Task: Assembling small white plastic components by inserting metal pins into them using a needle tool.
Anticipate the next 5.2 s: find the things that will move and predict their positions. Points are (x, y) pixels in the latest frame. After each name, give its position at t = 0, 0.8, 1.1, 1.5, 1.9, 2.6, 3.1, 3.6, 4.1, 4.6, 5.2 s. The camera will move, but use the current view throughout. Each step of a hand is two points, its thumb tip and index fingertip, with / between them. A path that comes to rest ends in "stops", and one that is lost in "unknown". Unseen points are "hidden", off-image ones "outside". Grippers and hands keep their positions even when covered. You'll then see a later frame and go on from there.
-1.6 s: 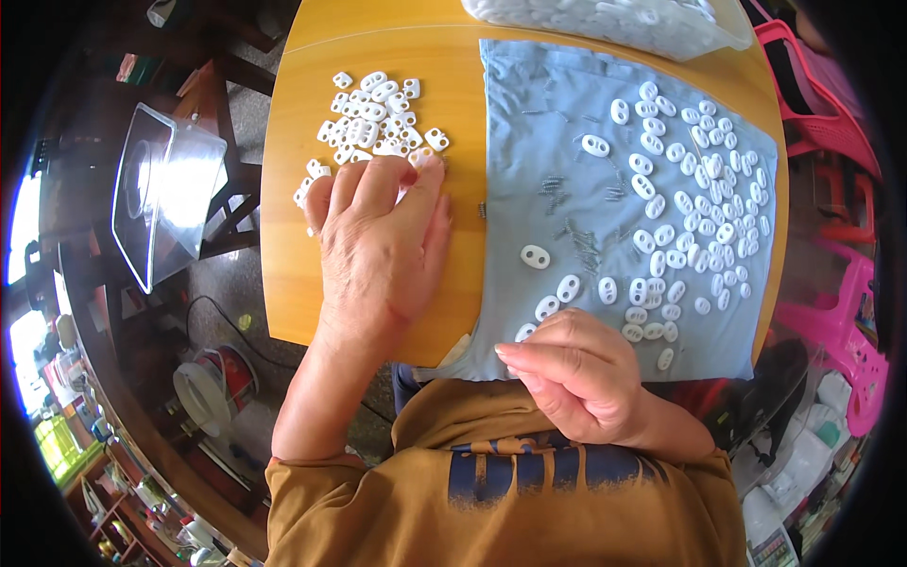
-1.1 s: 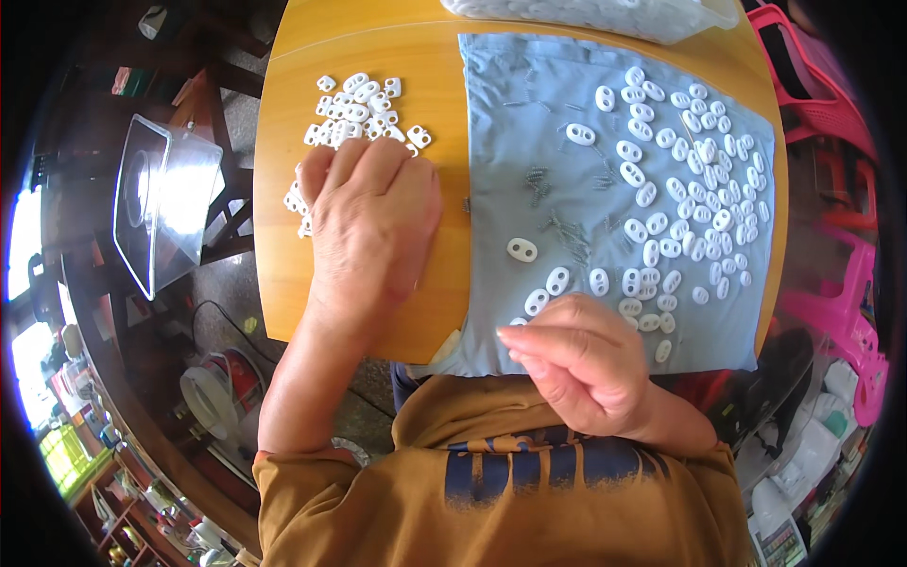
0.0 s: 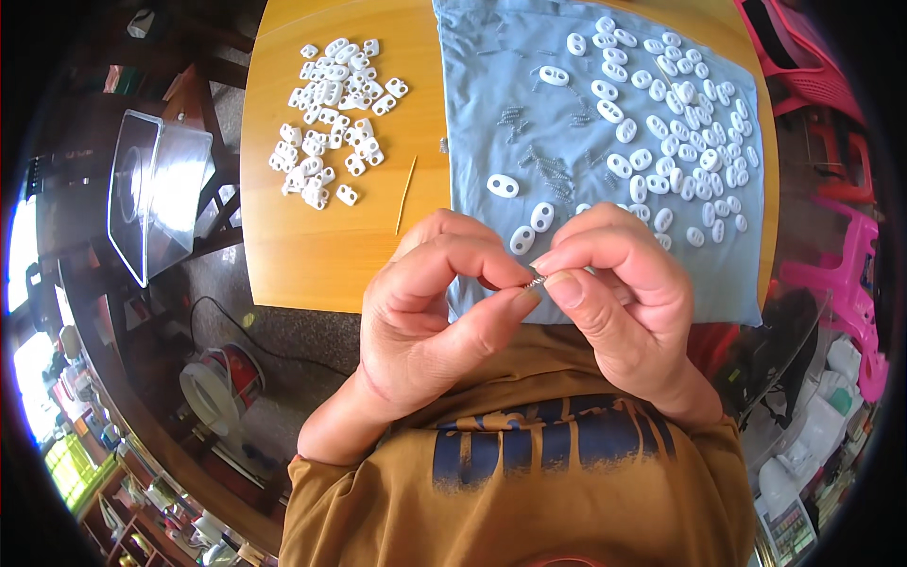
small metal spring: (539, 281) (540, 286) (539, 284) (534, 284) (542, 294) (563, 274) (537, 289) (537, 327) (546, 336) (546, 465) (535, 515)
small metal spring: (530, 285) (533, 289) (535, 285) (530, 283) (537, 286) (554, 287) (533, 289) (533, 327) (541, 336) (543, 465) (528, 516)
left hand: (524, 302)/(519, 287) (517, 299)/(513, 287) (523, 297)/(520, 287) (504, 286)/(512, 282) (514, 263)/(528, 278) (534, 293)/(523, 265) (517, 292)/(511, 281) (510, 310)/(524, 316) (521, 334)/(525, 326) (523, 463)/(533, 452) (509, 490)/(508, 532)
right hand: (556, 282)/(552, 269) (551, 285)/(546, 264) (541, 293)/(539, 264) (539, 288)/(538, 260) (545, 299)/(528, 263) (567, 281)/(566, 263) (553, 291)/(553, 277) (547, 316)/(549, 310) (556, 343)/(555, 335) (550, 457)/(558, 476) (539, 520)/(553, 523)

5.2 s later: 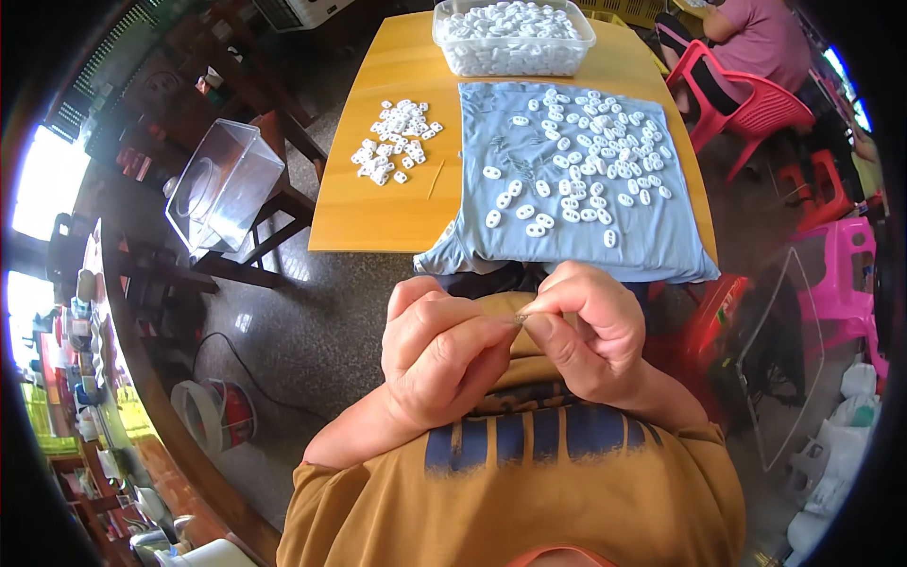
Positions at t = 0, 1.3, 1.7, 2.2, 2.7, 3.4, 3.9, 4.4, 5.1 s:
small metal spring: (522, 318) (498, 354) (504, 350) (507, 341) (525, 330) (509, 293) (492, 256) (501, 227) (502, 221)
small metal spring: (516, 319) (490, 352) (495, 348) (497, 340) (479, 338) hidden hidden (432, 162) (432, 162)
left hand: (498, 321)/(497, 317) (483, 341)/(485, 354) (486, 339)/(491, 362) (498, 350)/(484, 346) (469, 332)/(474, 354) (406, 206)/(403, 209) (425, 180)/(420, 179) (419, 204)/(419, 188) (402, 161)/(410, 142)
right hand: (526, 322)/(539, 317) (518, 355)/(508, 345) (513, 347)/(512, 342) (512, 341)/(513, 333) (528, 324)/(529, 319) (518, 287)/(520, 290) (499, 253)/(500, 252) (505, 226)/(507, 220) (506, 220)/(507, 214)

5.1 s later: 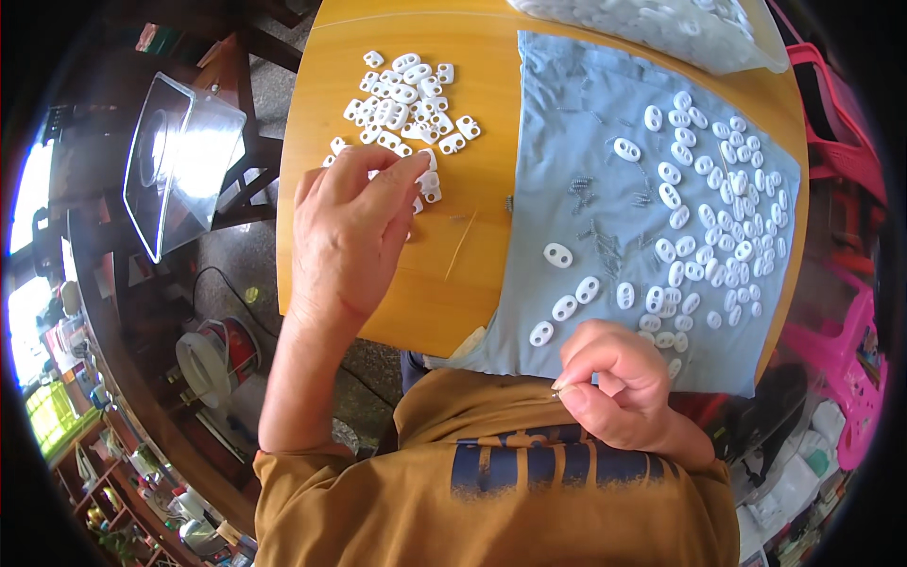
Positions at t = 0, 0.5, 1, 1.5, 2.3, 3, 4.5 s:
small metal spring: (556, 393) (560, 367) (557, 325) (552, 333) hidden hidden (499, 322)
white two-hole plastic insert: (425, 160) (441, 207) (540, 327) (538, 331) (538, 331) (540, 333) (481, 325)
left hand: (404, 192)/(419, 159) (424, 216)/(428, 204) (520, 333)/(531, 312) (519, 335)/(524, 313) (528, 344)/(524, 330) (528, 344)/(532, 329) (471, 339)/(459, 310)
right hand: (562, 388)/(566, 386) (574, 368)/(569, 363) (578, 332)/(564, 320) (570, 338)/(563, 331) (558, 338)/(563, 340) (559, 335)/(563, 336) (522, 332)/(525, 296)

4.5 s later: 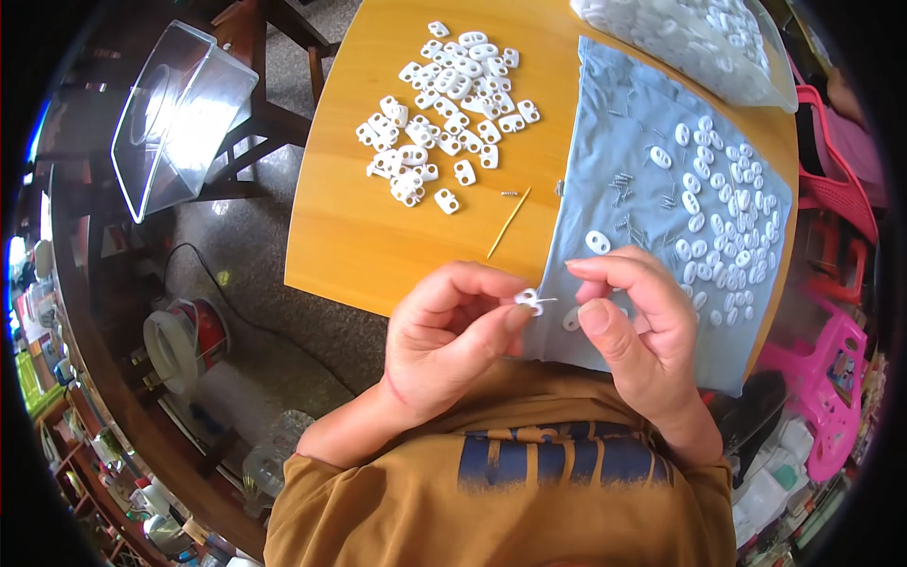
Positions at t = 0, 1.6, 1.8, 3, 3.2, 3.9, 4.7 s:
small metal spring: (547, 299) (480, 299) (479, 298) (546, 281) (575, 291) (591, 277) (599, 285)
white two-hole plastic insert: (529, 302) (463, 299) (461, 298) (526, 283) (557, 296) (574, 284) (581, 289)
white oval plastic shell: hidden (462, 82) (445, 89) (602, 250) (606, 275) (598, 289) (632, 270)
left hand: (515, 316)/(507, 285) (452, 312)/(446, 285) (450, 310)/(444, 286) (512, 293)/(516, 248) (545, 301)/(546, 258) (563, 295)/(562, 254) (569, 298)/(569, 260)
right hand: (577, 307)/(582, 272) (488, 77)/(482, 71) (478, 86)/(476, 85) (628, 257)/(595, 219) (631, 286)/(597, 247) (617, 289)/(590, 277) (662, 265)/(626, 241)

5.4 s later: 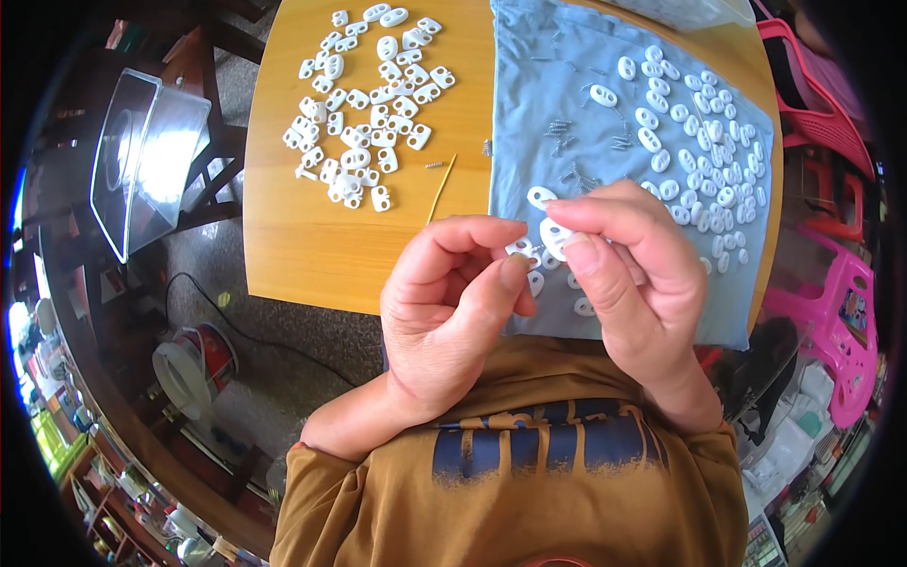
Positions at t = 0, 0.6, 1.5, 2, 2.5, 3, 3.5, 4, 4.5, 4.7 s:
white two-hole plastic insert: (522, 254) (543, 265) (544, 287) (542, 292) (540, 287) (544, 288) (550, 287) (568, 299) stops
white oval plastic shell: (557, 238) (558, 248) (555, 272) (551, 276) (551, 268) (553, 268) (559, 273) (570, 281) (568, 293) (565, 295)
left hand: (514, 270)/(509, 226) (532, 297)/(532, 211) (532, 316)/(525, 230) (536, 318)/(530, 240) (532, 305)/(529, 235) (536, 305)/(529, 232) (546, 316)/(544, 236) (546, 327)/(552, 241) (550, 330)/(546, 262) (547, 326)/(541, 270)
right hand: (574, 245)/(559, 208) (560, 272)/(548, 210) (562, 302)/(552, 232) (570, 280)/(554, 250) (572, 276)/(559, 244) (574, 279)/(559, 244) (569, 294)/(563, 244) (575, 315)/(565, 246) (571, 316)/(566, 261) (569, 317)/(563, 269)

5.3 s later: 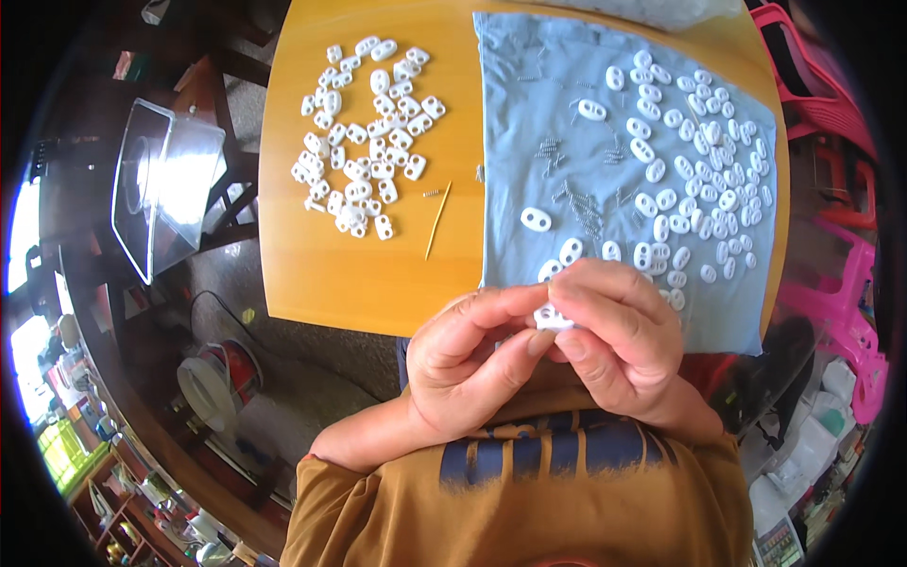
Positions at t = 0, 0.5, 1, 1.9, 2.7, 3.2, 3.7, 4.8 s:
small metal spring: (432, 193) (432, 193) (432, 193) (432, 193) (432, 193) (432, 193) hidden (458, 293)
white two-hole plastic insert: (553, 322) outside hidden hidden hidden hidden hidden hidden
white oval plastic shell: (553, 313) outside hidden hidden hidden hidden hidden hidden
white two-hole plastic insert: (414, 167) (414, 167) (414, 167) (416, 159) (483, 311) (416, 298) (408, 297) (448, 294)
left hand: (540, 344)/(538, 285) outside outside (409, 173)/(399, 174) (472, 344)/(485, 320) (412, 309)/(400, 285) (401, 306)/(396, 280) (434, 306)/(433, 270)
right hand: (558, 332)/(557, 284) (594, 315)/(600, 277) (588, 306)/(581, 279) (555, 308)/(540, 282) (504, 310)/(485, 316) (449, 253)/(462, 243) (448, 180)/(454, 181) (475, 299)/(468, 269)

